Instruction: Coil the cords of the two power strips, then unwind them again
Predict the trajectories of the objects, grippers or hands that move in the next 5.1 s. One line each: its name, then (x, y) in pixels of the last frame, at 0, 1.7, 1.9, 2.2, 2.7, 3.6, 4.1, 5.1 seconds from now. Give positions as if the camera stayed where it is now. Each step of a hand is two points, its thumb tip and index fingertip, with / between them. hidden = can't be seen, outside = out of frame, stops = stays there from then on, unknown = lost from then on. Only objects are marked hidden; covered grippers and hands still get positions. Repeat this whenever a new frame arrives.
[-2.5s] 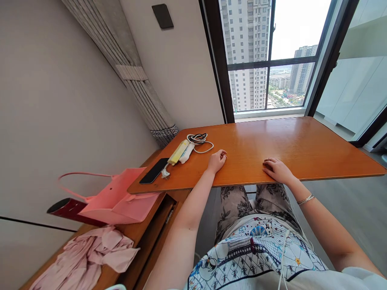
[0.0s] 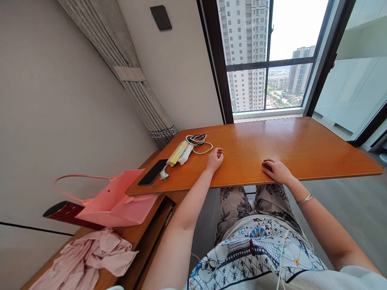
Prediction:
yellow power strip with black cord: (177, 153) (185, 149) (185, 149) (196, 148) (231, 152) (236, 153) (220, 157) (222, 154)
white power strip with white cord: (185, 154) (190, 152) (190, 153) (201, 151) (235, 158) (240, 158) (234, 161) (239, 157)
left hand: (222, 155)/(223, 151) (196, 155)/(179, 148) (195, 155)/(180, 147) (204, 154)/(193, 146) (234, 164)/(230, 148) (237, 165)/(236, 150) (255, 147)/(254, 139) (244, 125)/(238, 124)
right hand: (262, 169)/(261, 165) (262, 169)/(260, 166) (262, 169)/(260, 166) (262, 169)/(260, 166) (270, 144)/(265, 144) (259, 147)/(262, 144) (257, 152)/(259, 145) (253, 147)/(258, 135)

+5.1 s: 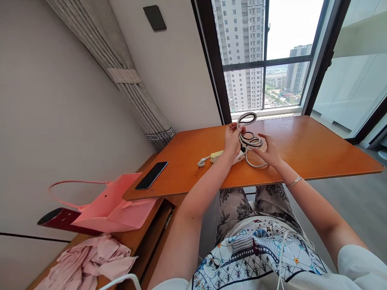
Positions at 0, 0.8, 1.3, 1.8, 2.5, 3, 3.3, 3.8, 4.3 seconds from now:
yellow power strip with black cord: (220, 155) (220, 155) (221, 154) (228, 153) (232, 137) (235, 148) (255, 161) (256, 163) (246, 161)
white power strip with white cord: (238, 159) (235, 159) (234, 161) (237, 168) stops
left hand: (241, 125)/(236, 125) (241, 159)/(238, 150) (240, 154)/(237, 147) (231, 156)/(232, 149) (234, 140)/(229, 132) (235, 143)/(230, 138) (256, 159)/(250, 148) (257, 137)/(258, 140) (226, 120)/(231, 128)
right hand: (252, 148)/(257, 135) (281, 136)/(284, 135) (294, 146)/(298, 139) (276, 151)/(273, 146) (279, 144)/(280, 137) (272, 135)/(271, 140) (286, 104)/(284, 111) (270, 99)/(272, 108) (262, 158)/(261, 145)

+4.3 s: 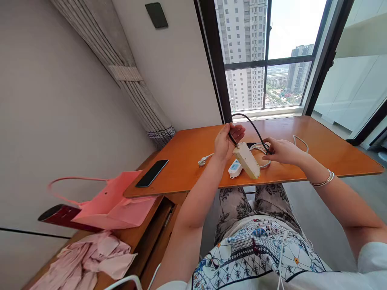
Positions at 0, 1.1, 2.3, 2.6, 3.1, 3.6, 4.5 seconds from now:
yellow power strip with black cord: (247, 160) (248, 168) (245, 167) (240, 166) stops
left hand: (227, 119)/(232, 127) (250, 128)/(245, 148) (199, 116)/(214, 131) (206, 115)/(221, 129) (206, 116)/(222, 132) (206, 117)/(223, 132) (226, 114)/(228, 138)
right hand: (263, 157)/(262, 145) (254, 134)/(254, 121) (260, 161)/(254, 150) (261, 163)/(253, 157) (264, 109)/(259, 110) (259, 107)/(254, 109) (249, 149)/(251, 148)

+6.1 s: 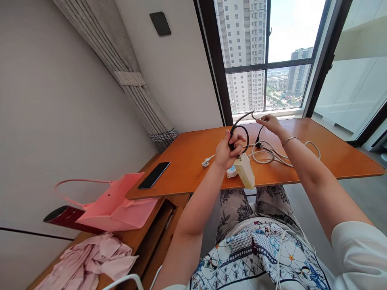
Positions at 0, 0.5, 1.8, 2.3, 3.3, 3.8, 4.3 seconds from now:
yellow power strip with black cord: (245, 171) (241, 171) (241, 171) (245, 186) (242, 185) (242, 176) (247, 178)
left hand: (226, 122)/(229, 142) (214, 123)/(219, 144) (229, 125)/(233, 141) (254, 144)/(252, 158) (218, 127)/(224, 143) (209, 120)/(220, 142) (250, 142)/(245, 151)
right hand: (255, 120)/(261, 122) (265, 117)/(273, 119) (251, 160)/(250, 160) (248, 152)/(248, 142) (253, 157)/(252, 163) (266, 163)/(259, 154) (257, 168)/(246, 166)

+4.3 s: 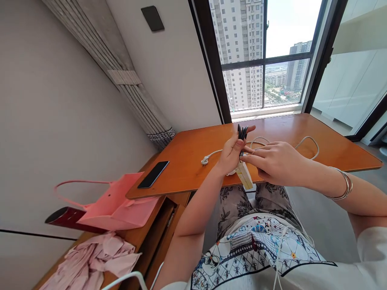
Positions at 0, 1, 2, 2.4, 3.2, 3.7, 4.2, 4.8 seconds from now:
yellow power strip with black cord: (244, 175) (248, 196) (249, 192) (251, 184) (247, 183) (252, 176) (264, 180) (260, 142)
left hand: (247, 139)/(243, 148) (233, 128)/(237, 145) (242, 131)/(245, 149) (237, 132)/(241, 150) (238, 130)/(243, 145) (222, 125)/(228, 139) (228, 129)/(234, 145) (239, 133)/(240, 150)
right hand: (255, 165)/(244, 163) (249, 134)/(246, 135) (240, 134)/(239, 125) (243, 131)/(243, 122) (253, 139)/(248, 141) (253, 172)/(248, 157) (257, 173)/(251, 166) (260, 138)/(254, 134)

